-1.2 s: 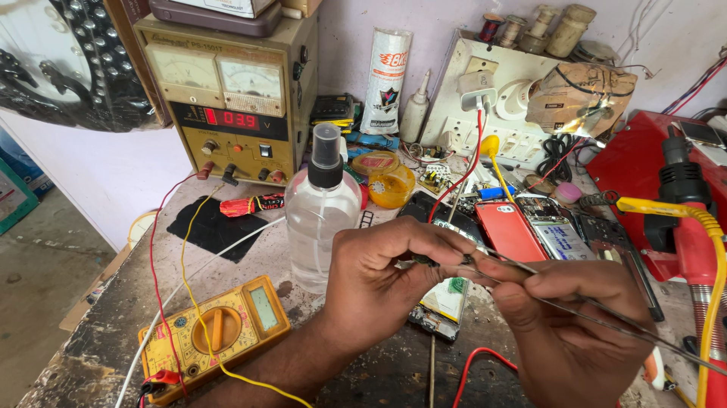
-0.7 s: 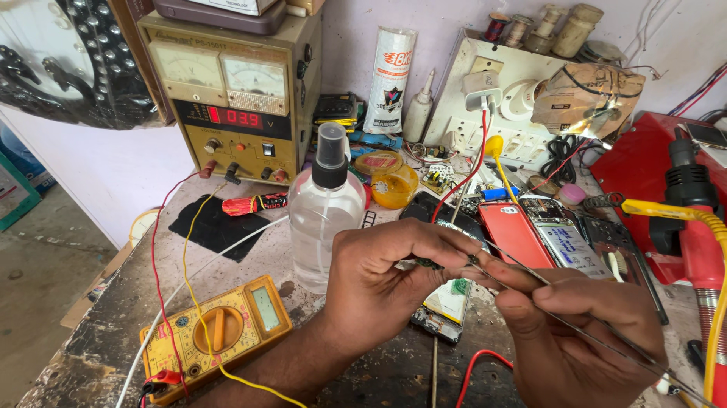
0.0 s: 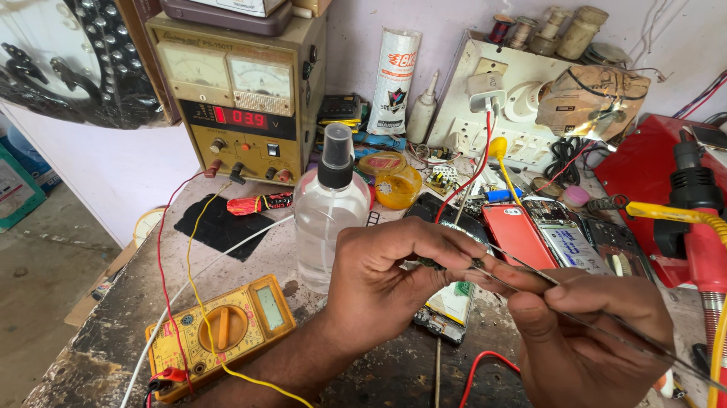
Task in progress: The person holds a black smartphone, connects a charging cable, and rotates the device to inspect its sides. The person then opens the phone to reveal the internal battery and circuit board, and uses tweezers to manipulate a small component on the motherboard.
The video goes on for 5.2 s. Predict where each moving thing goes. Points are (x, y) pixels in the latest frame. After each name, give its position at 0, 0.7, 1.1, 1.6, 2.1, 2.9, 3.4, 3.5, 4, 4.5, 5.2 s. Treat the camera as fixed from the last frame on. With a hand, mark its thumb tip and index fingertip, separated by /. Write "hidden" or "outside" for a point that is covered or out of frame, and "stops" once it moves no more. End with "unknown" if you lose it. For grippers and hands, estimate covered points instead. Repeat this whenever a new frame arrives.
long metal tweezers: (605, 323) (608, 314) (603, 322) (606, 307) (604, 300) (601, 295) (605, 305) (603, 317) (602, 318) (600, 320) (599, 314)
right hand: (526, 298)/(568, 295) (524, 287)/(557, 296) (526, 294)/(565, 290) (527, 280)/(560, 284) (529, 276)/(565, 275) (508, 270)/(537, 269) (512, 277)/(542, 276) (512, 280)/(543, 282) (519, 280)/(552, 283) (511, 289)/(544, 293) (508, 289)/(542, 285)

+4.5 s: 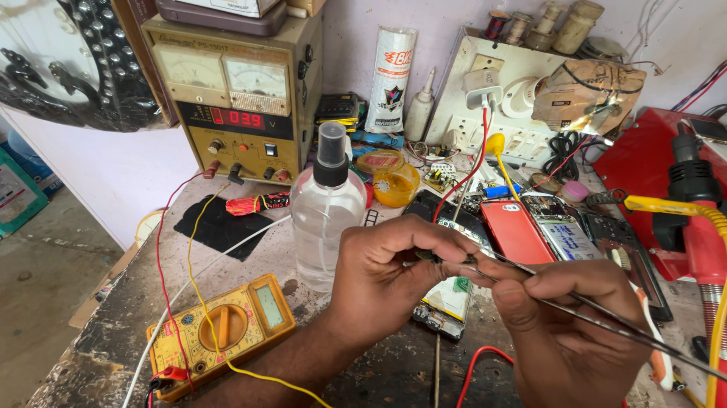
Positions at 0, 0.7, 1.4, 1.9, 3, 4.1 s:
long metal tweezers: (596, 314) (595, 308) (599, 305) (599, 300) (602, 271) (616, 295)
small green circuit board: (444, 258) (444, 256) (445, 254) (446, 253) (455, 240) (455, 256)
left hand: (449, 265)/(456, 256) (453, 264)/(457, 256) (457, 260)/(457, 252) (450, 260)/(458, 247) (452, 232)/(482, 215) (463, 266)/(475, 249)
right hand: (508, 285)/(541, 288) (505, 284)/(539, 280) (516, 281)/(546, 284) (511, 277)/(545, 277) (521, 254)/(549, 241) (541, 280)/(586, 270)

